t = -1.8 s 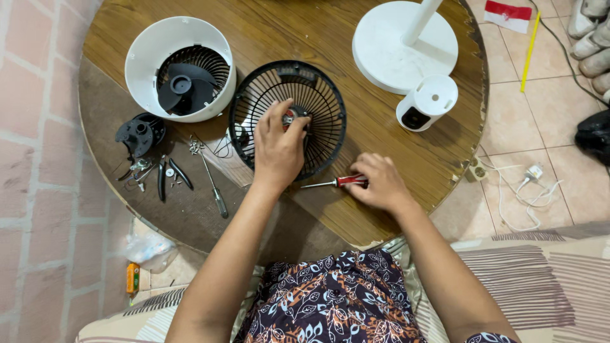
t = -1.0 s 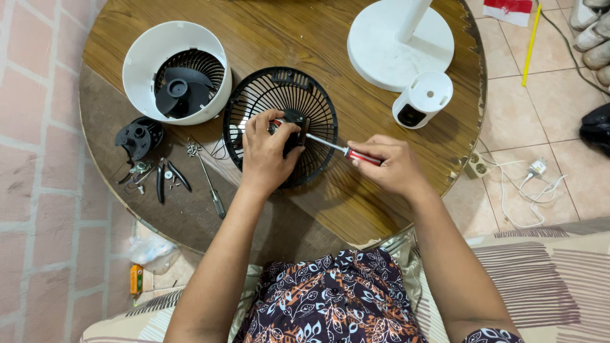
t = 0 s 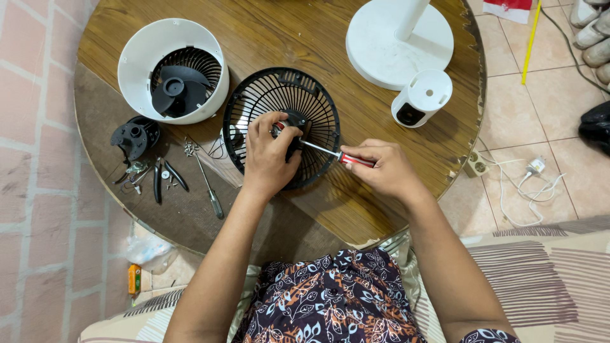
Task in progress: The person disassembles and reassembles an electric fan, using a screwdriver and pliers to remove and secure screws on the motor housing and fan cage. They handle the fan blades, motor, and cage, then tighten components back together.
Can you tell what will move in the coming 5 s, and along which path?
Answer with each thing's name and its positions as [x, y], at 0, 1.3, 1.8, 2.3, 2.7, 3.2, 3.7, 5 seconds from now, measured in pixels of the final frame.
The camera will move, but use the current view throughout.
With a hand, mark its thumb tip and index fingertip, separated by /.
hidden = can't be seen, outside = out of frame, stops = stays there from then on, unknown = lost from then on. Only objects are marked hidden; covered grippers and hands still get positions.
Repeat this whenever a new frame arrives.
black fan grille with motor: [281, 128] [279, 137] [277, 136] stops
right hand: [350, 166]/[343, 148] [341, 175]/[337, 168] [348, 176]/[339, 154] [355, 176]/[341, 167] [347, 176]/[343, 151] [352, 180]/[337, 159] [351, 169]/[336, 154] [357, 174]/[343, 156]

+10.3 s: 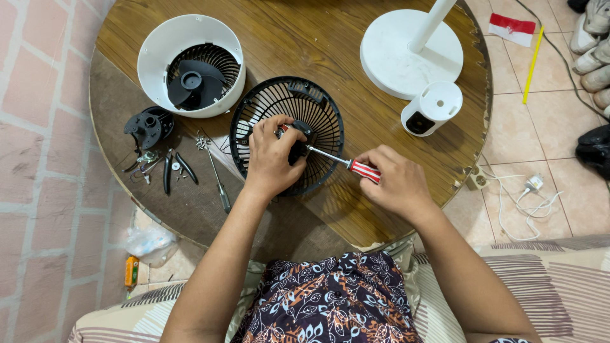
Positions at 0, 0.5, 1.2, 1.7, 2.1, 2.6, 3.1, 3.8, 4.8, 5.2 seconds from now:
black fan grille with motor: [287, 136] [287, 135] [287, 135] [287, 129] [293, 127] [291, 126] [289, 121] [290, 119] [297, 123] [305, 121]
red and white handled screwdriver: [352, 165] [351, 165] [347, 165] [384, 142] [386, 139] stops
black plastic bracket arm: hidden hidden hidden [310, 142] [302, 147] [292, 154] [280, 161] [245, 141] hidden hidden
small silver screw: [309, 147] [308, 147] [305, 146] [307, 138] [309, 132] [311, 123] hidden hidden hidden hidden
left hand: [301, 159]/[300, 140] [297, 150]/[302, 139] [298, 144]/[298, 141] [300, 134]/[300, 131] [311, 122]/[309, 120] [307, 122]/[306, 120] [213, 157]/[208, 153] [164, 176]/[159, 176] [283, 161]/[268, 130] [299, 154]/[284, 125]
right hand: [367, 180]/[362, 163] [365, 180]/[361, 163] [360, 180]/[356, 165] [389, 157]/[393, 144] [385, 149]/[393, 138] [376, 144]/[386, 130] [273, 160]/[272, 146] [209, 194]/[204, 193] [311, 132]/[315, 108] [322, 131]/[325, 114]

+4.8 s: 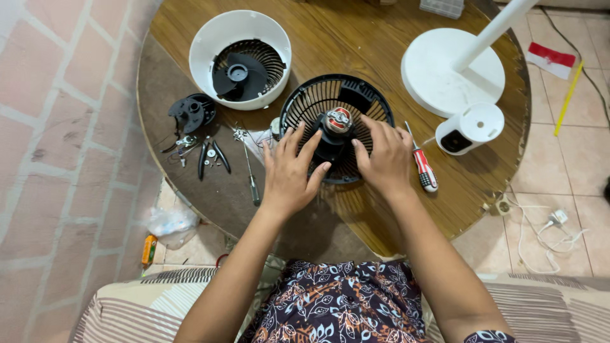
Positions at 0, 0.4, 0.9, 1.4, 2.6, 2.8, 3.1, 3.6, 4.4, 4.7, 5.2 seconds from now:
black fan grille with motor: [336, 129] [344, 127] [356, 125] [349, 122] stops
black plastic bracket arm: hidden hidden [381, 143] [369, 153] [199, 192] [195, 193] [192, 193] [241, 185] stops
thin screwdriver with grey-green handle: [251, 174] [251, 174] [251, 174] [251, 174] [232, 173] [227, 181] [223, 183] [225, 178] [218, 184] [184, 189] [173, 188]
left hand: [325, 166]/[315, 134] [340, 161]/[329, 130] [349, 158]/[341, 129] [345, 173]/[342, 152] [210, 211]/[197, 202] [207, 210]/[195, 202] [206, 210]/[193, 201] [248, 207]/[236, 196] [219, 202]/[211, 197] [191, 200]/[184, 198] [180, 196]/[174, 195]
right hand: [356, 141]/[364, 118] [364, 141]/[369, 124] [397, 143]/[403, 132] [395, 143]/[402, 135] [232, 214]/[227, 190] [225, 216]/[222, 193] [219, 216]/[216, 197] [260, 180]/[256, 169] [243, 201]/[249, 169] stops

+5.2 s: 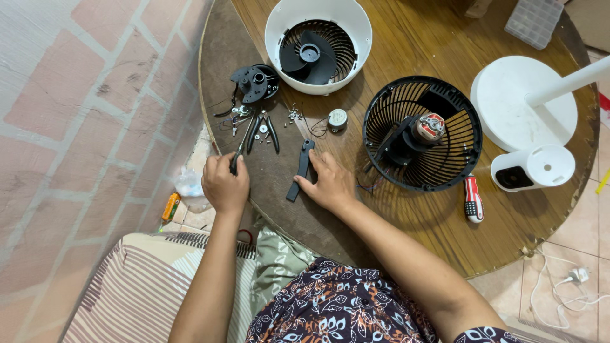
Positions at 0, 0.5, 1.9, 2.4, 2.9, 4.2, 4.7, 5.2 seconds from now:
black fan grille with motor: [422, 133] [422, 133] [418, 149] [425, 152] [411, 160] [404, 154] [387, 152] [382, 154]
red and white handled screwdriver: [471, 184] [471, 184] [471, 184] [471, 184] [471, 184] [470, 176] [478, 177] [450, 198]
black plastic bracket arm: [302, 170] [301, 166] [314, 162] stops
thin screwdriver with grey-green handle: [239, 150] [248, 137] [266, 133] stops
left hand: [241, 159]/[235, 156] [241, 152]/[230, 146] [384, 162]/[380, 153] [379, 156]/[376, 127] [373, 154]/[377, 125] [448, 163]/[448, 150] [422, 156]/[423, 142] [415, 157]/[416, 145]
right hand: [298, 180]/[311, 150] [296, 177]/[311, 147] [432, 167]/[439, 129] [431, 149]/[457, 148] [416, 159]/[446, 150] [466, 190]/[477, 186] [485, 196]/[488, 178] [467, 213]/[461, 195]

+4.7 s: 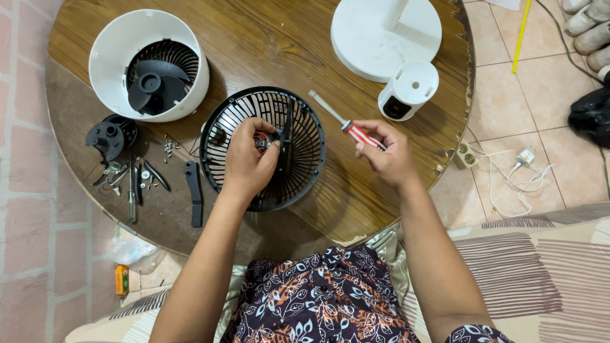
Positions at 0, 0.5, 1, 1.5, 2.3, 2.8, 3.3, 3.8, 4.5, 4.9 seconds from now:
black fan grille with motor: [263, 148] [258, 152] [259, 153] [250, 154] stops
red and white handled screwdriver: [351, 129] [331, 164] [329, 163] [320, 164] [316, 167] [316, 165] [323, 171] [316, 170] [313, 171] [321, 173]
left hand: [275, 143]/[267, 130] [271, 147]/[264, 136] [271, 150]/[264, 141] [263, 149]/[255, 140] [261, 149]/[252, 141] [260, 149]/[252, 141] [264, 152]/[255, 143] [261, 150]/[252, 142] [259, 153]/[250, 146] [264, 154]/[254, 147]
right hand: [359, 145]/[356, 127] [344, 172]/[336, 157] [342, 171]/[332, 157] [332, 174]/[320, 159] [329, 178]/[313, 160] [332, 176]/[322, 159] [331, 173]/[329, 181] [334, 179]/[320, 162] [334, 176]/[312, 162] [332, 177]/[326, 184]

